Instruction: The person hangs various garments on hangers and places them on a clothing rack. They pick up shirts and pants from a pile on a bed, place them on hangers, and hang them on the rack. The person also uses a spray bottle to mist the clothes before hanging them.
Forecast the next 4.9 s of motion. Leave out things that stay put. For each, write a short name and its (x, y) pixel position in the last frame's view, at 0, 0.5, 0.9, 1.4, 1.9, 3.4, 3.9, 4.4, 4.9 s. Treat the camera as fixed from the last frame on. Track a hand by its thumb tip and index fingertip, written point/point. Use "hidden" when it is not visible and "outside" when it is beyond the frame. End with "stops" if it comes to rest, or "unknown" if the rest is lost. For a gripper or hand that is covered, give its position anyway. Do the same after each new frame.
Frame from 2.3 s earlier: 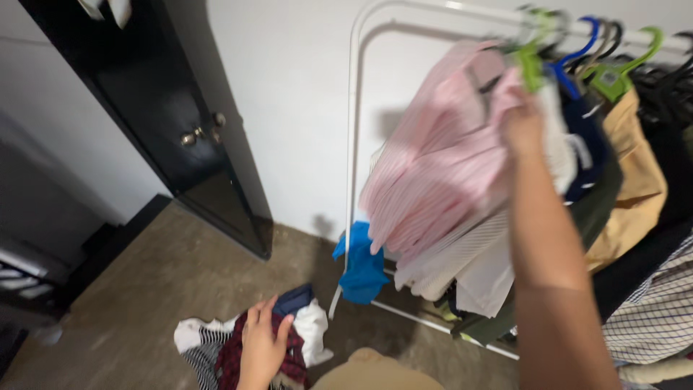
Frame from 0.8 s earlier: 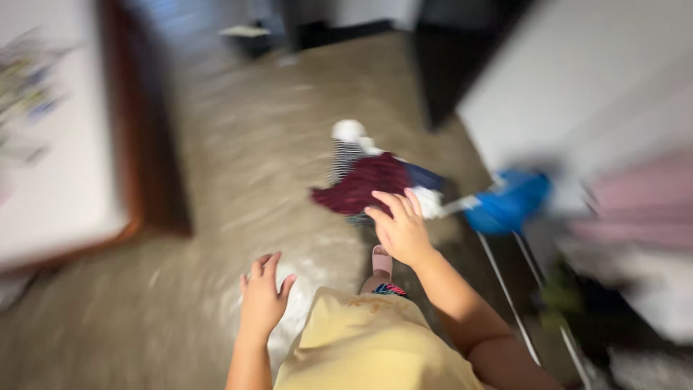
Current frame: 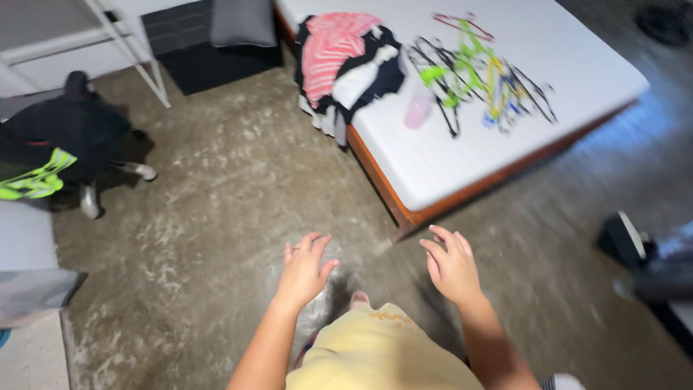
coral and white striped shirt: (331, 49) (331, 49) (331, 49) (331, 49) (344, 40) outside outside (302, 29) outside
left hand: (335, 262)/(326, 236) (267, 154)/(256, 140) (267, 55)/(262, 43) (287, 22)/(285, 15) (293, 20)/(294, 15) outside outside outside outside
right hand: (430, 253)/(424, 240) (351, 132)/(343, 122) (339, 60)/(337, 48) (345, 42)/(348, 38) (348, 42)/(349, 42) outside outside (340, 17)/(343, 19) outside

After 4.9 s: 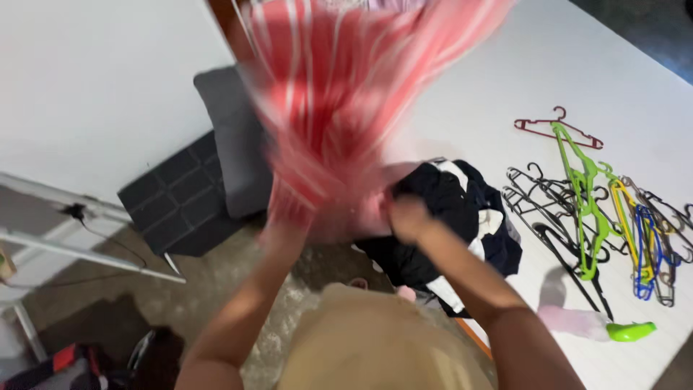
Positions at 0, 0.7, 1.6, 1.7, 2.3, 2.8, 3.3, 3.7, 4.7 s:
coral and white striped shirt: (341, 103) (418, 235) (548, 97) (543, 79) (498, 98) (511, 166) (477, 225) (493, 208) (471, 188)
pink spray bottle with green nozzle: (590, 325) (590, 325) (654, 285) (665, 261) (528, 262) (576, 310) (603, 330) (602, 330) (612, 320)
thin black hanger: (536, 222) (536, 222) (536, 222) (536, 222) (536, 222) (536, 222) (536, 222) (536, 222) (539, 199)
left hand: (295, 226)/(286, 210) (387, 213)/(391, 208) (540, 16)/(553, 2) (536, 1)/outside outside (545, 64)/(545, 77) (477, 188)/(481, 182) (492, 184)/(480, 187) (454, 183)/(448, 165)
right hand: (409, 215)/(406, 206) (480, 268)/(482, 253) (643, 279)/(675, 269) (650, 261)/(678, 248) (517, 271)/(518, 246) (544, 311)/(550, 284) (589, 327)/(612, 327) (586, 325)/(585, 348) (534, 206)/(537, 205)

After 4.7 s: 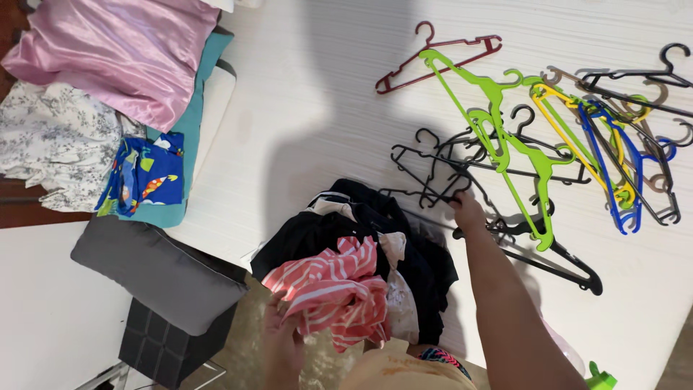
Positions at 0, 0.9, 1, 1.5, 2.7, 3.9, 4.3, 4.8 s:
coral and white striped shirt: (330, 292) outside outside outside outside hidden hidden hidden
thin black hanger: (444, 204) outside (343, 381) outside hidden hidden hidden hidden
left hand: (299, 315)/(286, 289) (269, 361)/(282, 363) outside outside outside unknown
right hand: (451, 200)/(455, 195) (380, 366)/(375, 359) (384, 363)/(380, 359) outside outside unknown

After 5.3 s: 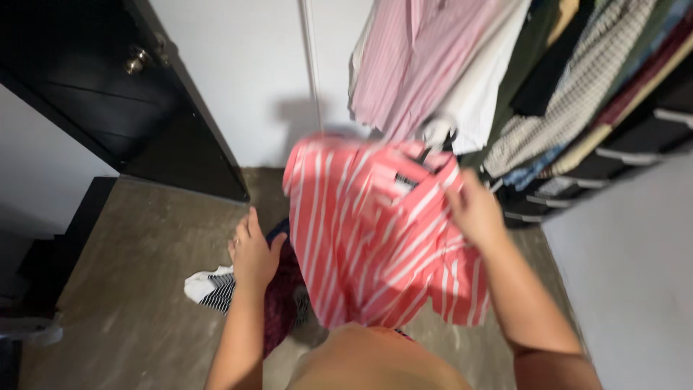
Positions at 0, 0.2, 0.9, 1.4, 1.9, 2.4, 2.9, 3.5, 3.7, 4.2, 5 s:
coral and white striped shirt: (374, 233) (381, 166) (433, 32) (450, 13) (450, 13) hidden hidden hidden hidden hidden hidden
thin black hanger: (422, 160) (431, 66) outside hidden hidden hidden hidden hidden hidden hidden hidden
left hand: (285, 237)/(252, 210) (291, 240)/(263, 218) (320, 244)/(295, 234) (307, 273)/(276, 269) (316, 386)/outside outside outside outside outside outside outside
right hand: (445, 190)/(452, 180) (459, 101)/(464, 83) outside (431, 52)/(433, 38) (358, 262)/(357, 258) (305, 378)/(299, 376) outside outside outside outside outside

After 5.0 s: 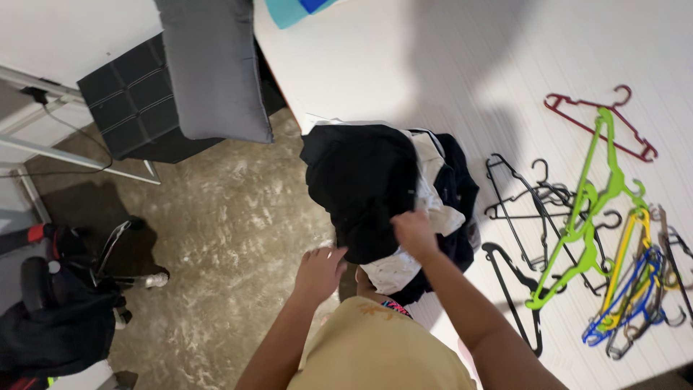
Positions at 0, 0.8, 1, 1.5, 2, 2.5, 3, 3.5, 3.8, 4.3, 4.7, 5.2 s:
black garment: (363, 184) (401, 260) (416, 262) (412, 247) (409, 239) (391, 245) (317, 268) (270, 276) (267, 280) (271, 291) (236, 305) (252, 317)
thin black hanger: (518, 208) (518, 208) (518, 208) (518, 208) (502, 187) (577, 155) (367, 257) (282, 324) (275, 328) (249, 324) (194, 329) (177, 379)
left hand: (343, 266)/(344, 250) (377, 228)/(381, 222) (402, 229)/(406, 223) (403, 231)/(413, 221) (400, 228)/(411, 218) (371, 236)/(390, 214) (269, 260)/(292, 239) (210, 237)/(210, 229) (208, 232)/(217, 229) (186, 256)/(191, 246) (178, 324)/(169, 315) (157, 306)/(155, 290)
right hand: (399, 228)/(394, 223) (449, 319)/(445, 309) (468, 294)/(469, 287) (521, 232)/(546, 227) (511, 205)/(514, 205) (524, 215)/(528, 212) (385, 254)/(378, 254) (335, 309)/(337, 302) (331, 322)/(333, 314) (319, 316)/(323, 307) (265, 295)/(271, 284) (313, 335)/(318, 318)

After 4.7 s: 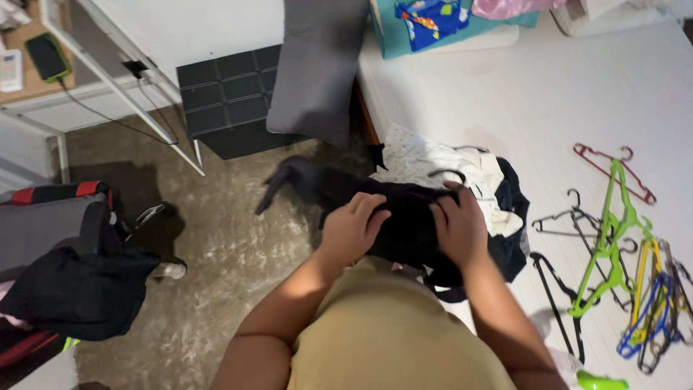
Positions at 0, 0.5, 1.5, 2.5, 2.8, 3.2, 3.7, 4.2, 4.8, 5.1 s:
pink spray bottle with green nozzle: (579, 374) (579, 374) (579, 374) (550, 322) (529, 359) outside outside outside outside outside
black garment: (395, 222) (445, 212) (663, 270) (635, 128) (506, 115) (430, 213) outside outside outside outside
thin black hanger: (433, 193) (489, 179) outside outside (527, 57) (522, 134) outside outside outside hidden
left hand: (381, 210)/(380, 200) (416, 171)/(418, 160) (645, 197)/(640, 189) (660, 54)/outside (502, 13)/(540, 13) (540, 132)/(540, 146) outside outside outside outside
right hand: (436, 209)/(439, 203) (514, 211)/(528, 193) outside (539, 319)/(547, 300) (525, 357)/(540, 332) outside/(493, 383) outside outside outside outside

